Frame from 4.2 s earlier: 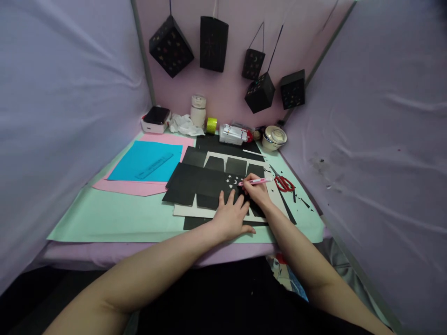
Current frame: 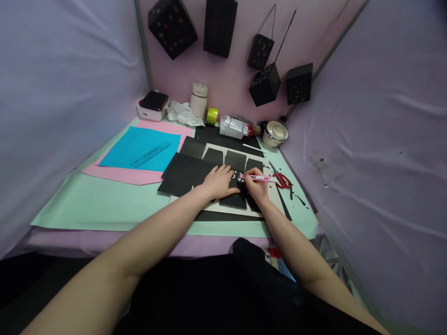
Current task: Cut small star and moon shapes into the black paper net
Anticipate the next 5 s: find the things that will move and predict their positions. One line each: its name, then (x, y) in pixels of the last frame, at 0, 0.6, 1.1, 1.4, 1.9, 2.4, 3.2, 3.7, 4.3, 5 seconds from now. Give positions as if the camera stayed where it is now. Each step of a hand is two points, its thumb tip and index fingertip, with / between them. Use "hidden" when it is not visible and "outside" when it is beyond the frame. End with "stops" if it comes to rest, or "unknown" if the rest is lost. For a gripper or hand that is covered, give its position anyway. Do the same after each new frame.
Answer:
pink pen-style craft knife: (258, 178) (253, 177) (253, 177) (253, 177) (252, 179) (253, 180) (260, 174) (256, 168) (251, 173) (250, 172)

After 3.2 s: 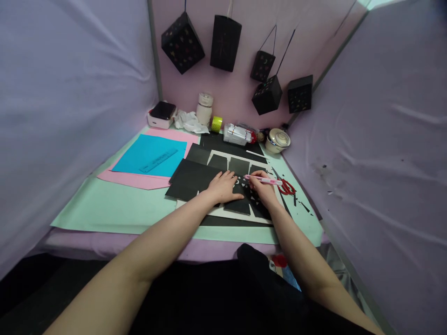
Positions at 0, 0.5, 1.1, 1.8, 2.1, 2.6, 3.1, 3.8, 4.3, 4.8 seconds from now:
pink pen-style craft knife: (263, 180) (260, 174) (255, 179) stops
right hand: (250, 177)/(251, 177) (251, 178)/(249, 178) (248, 185)/(249, 183) (247, 185)/(247, 183) stops

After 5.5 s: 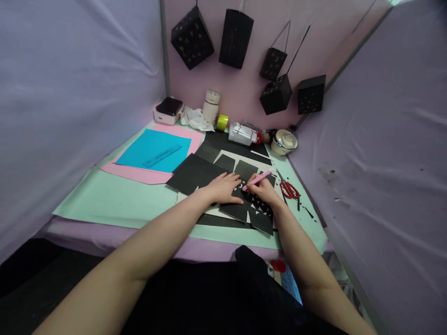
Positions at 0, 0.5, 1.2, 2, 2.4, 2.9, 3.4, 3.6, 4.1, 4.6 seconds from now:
pink pen-style craft knife: (258, 180) (257, 179) (258, 180) (264, 184) (262, 187) (262, 188) (259, 195) stops
right hand: (247, 185)/(249, 185) (247, 185)/(249, 186) (246, 184)/(249, 185) (250, 185)/(252, 187) (249, 187)/(250, 189) (249, 187)/(250, 190) (247, 191)/(249, 194) stops

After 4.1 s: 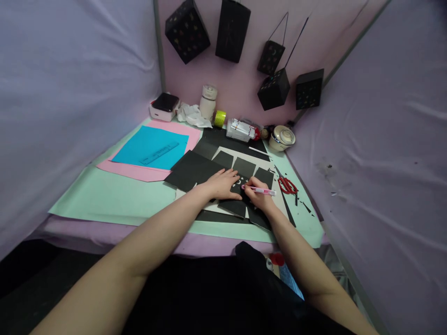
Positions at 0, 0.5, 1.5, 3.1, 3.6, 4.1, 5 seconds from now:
pink pen-style craft knife: (259, 190) (260, 189) (259, 189) (256, 193) (255, 189) (254, 186) (266, 177)
black paper box net: (222, 180) (222, 179) (222, 179) (217, 191) (217, 191) (217, 191) (220, 183)

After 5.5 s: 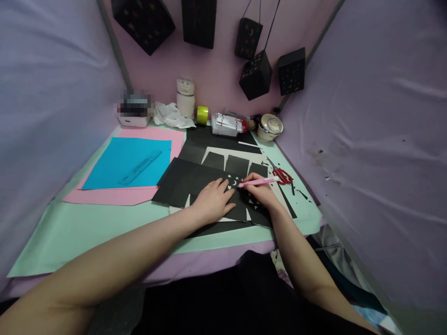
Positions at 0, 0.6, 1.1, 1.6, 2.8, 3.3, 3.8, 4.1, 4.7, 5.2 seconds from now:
black paper box net: (215, 188) (216, 185) (215, 185) (216, 185) (215, 185) (215, 185) (214, 188) (212, 193) (208, 201) (208, 202)
left hand: (234, 204)/(233, 191) (234, 205)/(234, 191) (234, 204)/(233, 191) (234, 204)/(233, 191) (234, 204)/(234, 191) (235, 204)/(234, 191) (234, 205)/(234, 191) (235, 216)/(233, 192) stops

